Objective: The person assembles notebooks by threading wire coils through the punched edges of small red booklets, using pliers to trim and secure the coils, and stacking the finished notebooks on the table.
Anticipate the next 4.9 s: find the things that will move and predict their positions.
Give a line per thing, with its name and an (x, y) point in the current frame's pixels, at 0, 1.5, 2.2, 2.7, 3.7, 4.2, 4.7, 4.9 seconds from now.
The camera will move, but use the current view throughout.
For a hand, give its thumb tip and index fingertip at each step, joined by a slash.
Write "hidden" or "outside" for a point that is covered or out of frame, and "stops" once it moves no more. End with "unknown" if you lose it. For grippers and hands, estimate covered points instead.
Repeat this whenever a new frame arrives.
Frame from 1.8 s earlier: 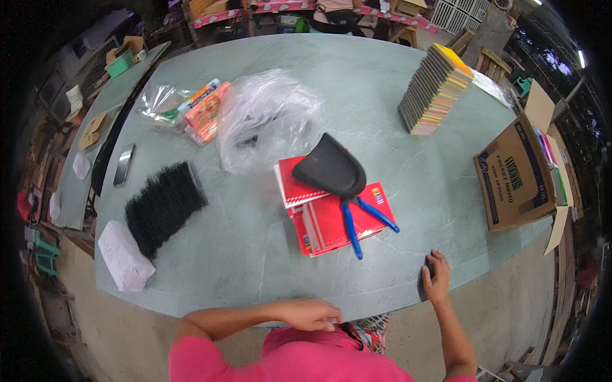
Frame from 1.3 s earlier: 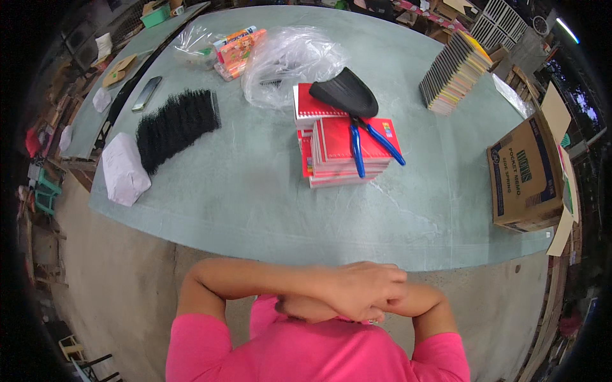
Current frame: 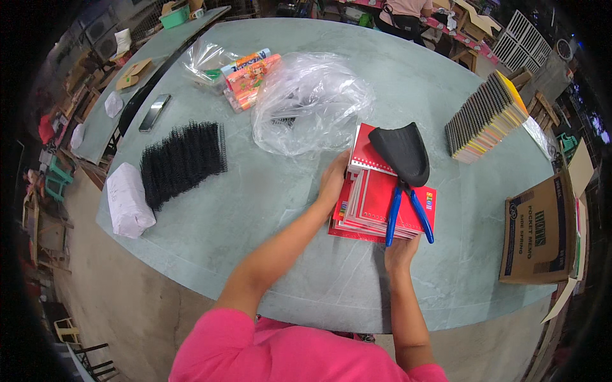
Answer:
blue-handled pliers: (407, 205) (342, 171) (391, 198) stops
small red notebook: (397, 203) (393, 205) (347, 264) (336, 244) (337, 244) (337, 245) (341, 245) (344, 245)
black wire coil: hidden hidden (220, 135) (260, 179) (278, 253) (280, 259) (291, 238) (291, 239)
left hand: (344, 152)/(352, 151) (303, 184)/(313, 176) (242, 146)/(239, 141) (252, 203)/(246, 197) (296, 244)/(297, 230) (301, 239)/(300, 238) (299, 247)/(297, 233) (293, 248)/(291, 232)
right hand: (420, 224)/(410, 208) (419, 242)/(422, 226) (364, 272)/(365, 264) (339, 249)/(341, 240) (323, 246)/(323, 240) (321, 247)/(320, 240) (309, 245)/(312, 234) (313, 246)/(316, 234)

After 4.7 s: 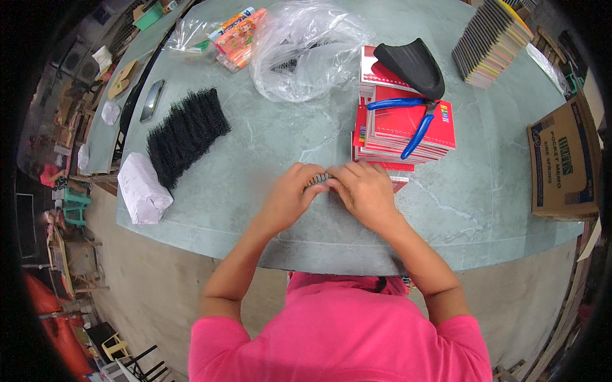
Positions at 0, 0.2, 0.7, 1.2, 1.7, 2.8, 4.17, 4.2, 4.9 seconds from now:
blue-handled pliers: (411, 116) (411, 116) (411, 116) (411, 116) (411, 116) (411, 116) (411, 116) (411, 116) (324, 177)
black rubber pad: (412, 68) (412, 68) (412, 68) (319, 69) (338, 204) (360, 181) (257, 195) stops
small red notebook: (368, 180) (371, 180) (368, 188) (367, 181) (364, 181) (372, 190) (353, 188) (354, 187) (383, 181)
black wire coil: (314, 180) (314, 182) (312, 179) (308, 173) (301, 171) hidden (349, 184) (350, 184) (381, 175)
left hand: (324, 189)/(320, 175) (318, 191)/(313, 175) (370, 84)/(359, 61) (275, 54)/(265, 36) (324, 201)/(333, 180) (348, 188)/(351, 167) (388, 204)/(393, 192) (390, 205)/(395, 191) (357, 195)/(348, 182)
right hand: (334, 185)/(335, 172) (339, 186)/(339, 171) (376, 198)/(378, 188) (372, 191)/(370, 179) (370, 190)/(367, 177) (367, 194)/(359, 179) (373, 201)/(367, 192) (374, 201)/(368, 191) (403, 192)/(401, 177)

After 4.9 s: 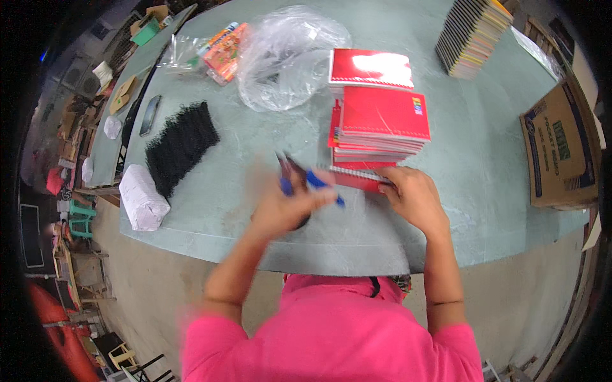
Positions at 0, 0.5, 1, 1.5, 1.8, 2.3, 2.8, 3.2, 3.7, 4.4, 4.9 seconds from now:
blue-handled pliers: (299, 178) (301, 209) (309, 195) (306, 196) (302, 201) (306, 202) (311, 182) (272, 58) (254, 85) (272, 52) (190, 44)
small red notebook: (363, 180) (352, 178) (333, 176) (328, 179) (322, 183) (321, 184) (364, 203) (459, 193) (471, 182) stops
black wire coil: (361, 174) (344, 175) (328, 172) (324, 177) (324, 181) (323, 182) hidden hidden hidden hidden hidden
clear plastic bag with scraps: (290, 58) (290, 58) (290, 58) (290, 58) (290, 58) (290, 58) (290, 58) (290, 58) (293, 57) (294, 72) (274, 66)
left hand: (332, 193)/(324, 182) (310, 206)/(307, 201) (311, 209)/(313, 200) (310, 206)/(309, 196) (305, 215)/(301, 205) (308, 215)/(301, 209) (325, 193)/(321, 190) (282, 63)/(273, 55) (264, 90)/(255, 78) (286, 58)/(294, 53) (198, 42)/(191, 42)
right hand: (385, 190)/(381, 175) (353, 183)/(346, 169) (330, 180)/(323, 165) (326, 183)/(310, 175) (320, 188)/(318, 177) (321, 189)/(321, 178) (328, 216)/(326, 203) (443, 190)/(445, 181) (448, 181)/(456, 174) stops

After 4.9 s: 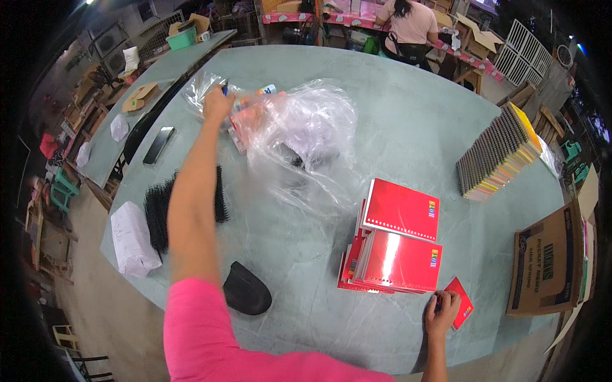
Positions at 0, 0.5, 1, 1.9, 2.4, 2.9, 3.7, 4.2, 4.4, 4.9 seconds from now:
blue-handled pliers: (224, 90) (300, 254) (294, 252) stops
black rubber pad: (247, 290) (247, 290) (247, 290) (247, 290) (247, 290) (247, 290) (247, 290) (247, 290) (248, 289) (261, 284)
clear plastic bag with scraps: (301, 145) (320, 154) (322, 143) (304, 135) (320, 142) (315, 137) (321, 145) stops
left hand: (234, 92)/(226, 88) (310, 261)/(315, 244) (325, 98)/(319, 92) (236, 106)/(238, 101) (343, 109)/(350, 101) (281, 97)/(289, 100) (318, 179)/(318, 167) (247, 283)/(254, 268) (252, 283)/(258, 268) (264, 274)/(258, 262)
right hand: (436, 299)/(441, 294) (438, 299)/(442, 295) (437, 302)/(442, 298) (439, 303)/(444, 298) (438, 300)/(442, 296) (437, 298)/(441, 294) (440, 300)/(444, 297) (435, 298)/(436, 299) (474, 239)/(475, 237) (333, 169)/(338, 162)

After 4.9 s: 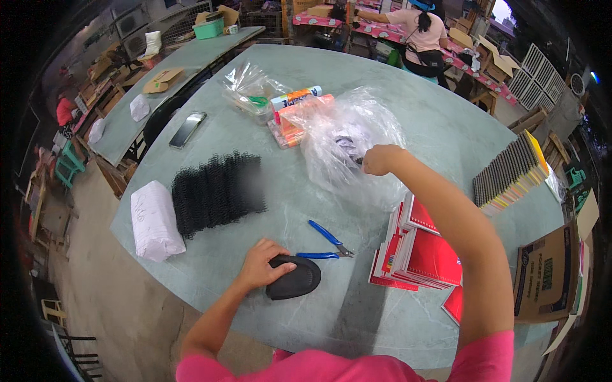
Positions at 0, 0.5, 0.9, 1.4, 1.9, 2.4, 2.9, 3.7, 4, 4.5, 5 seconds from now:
clear plastic bag with scraps: (352, 149) (357, 144) (339, 143) (332, 166) (327, 168) (334, 170) (331, 173) (333, 174) (336, 155) (331, 168) (319, 163)
left hand: (293, 268)/(286, 255) (300, 172)/(288, 158) (299, 133)/(299, 130) (253, 155)/(253, 147) (235, 140)/(238, 139) (278, 95)/(266, 92) (273, 134)/(278, 125) (330, 107)/(339, 95) (344, 172)/(358, 154) (304, 173)/(309, 140) (292, 148)/(285, 125)
right hand: (364, 171)/(367, 165) (381, 133)/(394, 113) (378, 139)/(388, 121) (398, 162)/(399, 138) (386, 173)/(384, 156) (342, 124)/(340, 119) (357, 160)/(361, 148) (353, 133)/(356, 118) (383, 107)/(374, 99) (406, 123)/(394, 110) (345, 128)/(346, 85)

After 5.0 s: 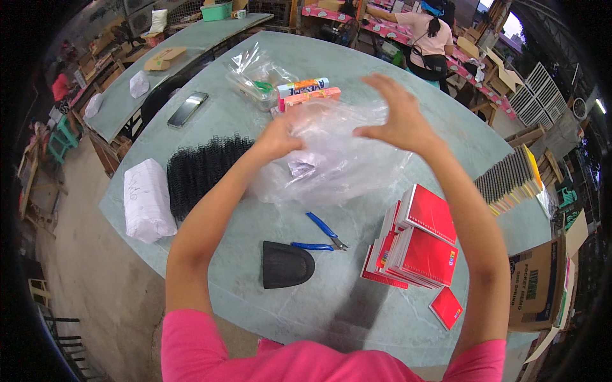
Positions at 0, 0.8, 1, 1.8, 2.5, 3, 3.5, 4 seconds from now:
clear plastic bag with scraps: (330, 156) (329, 148) (330, 148) (338, 172) (334, 172) (332, 164) stops
orange box: (311, 99) (311, 99) (319, 106) (339, 138) (336, 140) (331, 114) (325, 124) (325, 124)
white, blue and orange tube: (303, 87) (303, 87) (315, 82) (337, 116) (335, 117) (311, 96) (317, 101) (317, 101)
left hand: (304, 138)/(300, 114) (307, 110)/(306, 96) (308, 113)/(307, 100) (307, 142)/(308, 140) (335, 140)/(335, 125) (326, 117)/(324, 104) (347, 233)/(353, 225) (401, 363)/(393, 353)
right hand: (362, 125)/(367, 83) (354, 104)/(350, 97) (357, 109)/(349, 100) (386, 141)/(379, 141) (349, 149)/(345, 146) (352, 219)/(342, 192) (344, 296)/(351, 287) outside

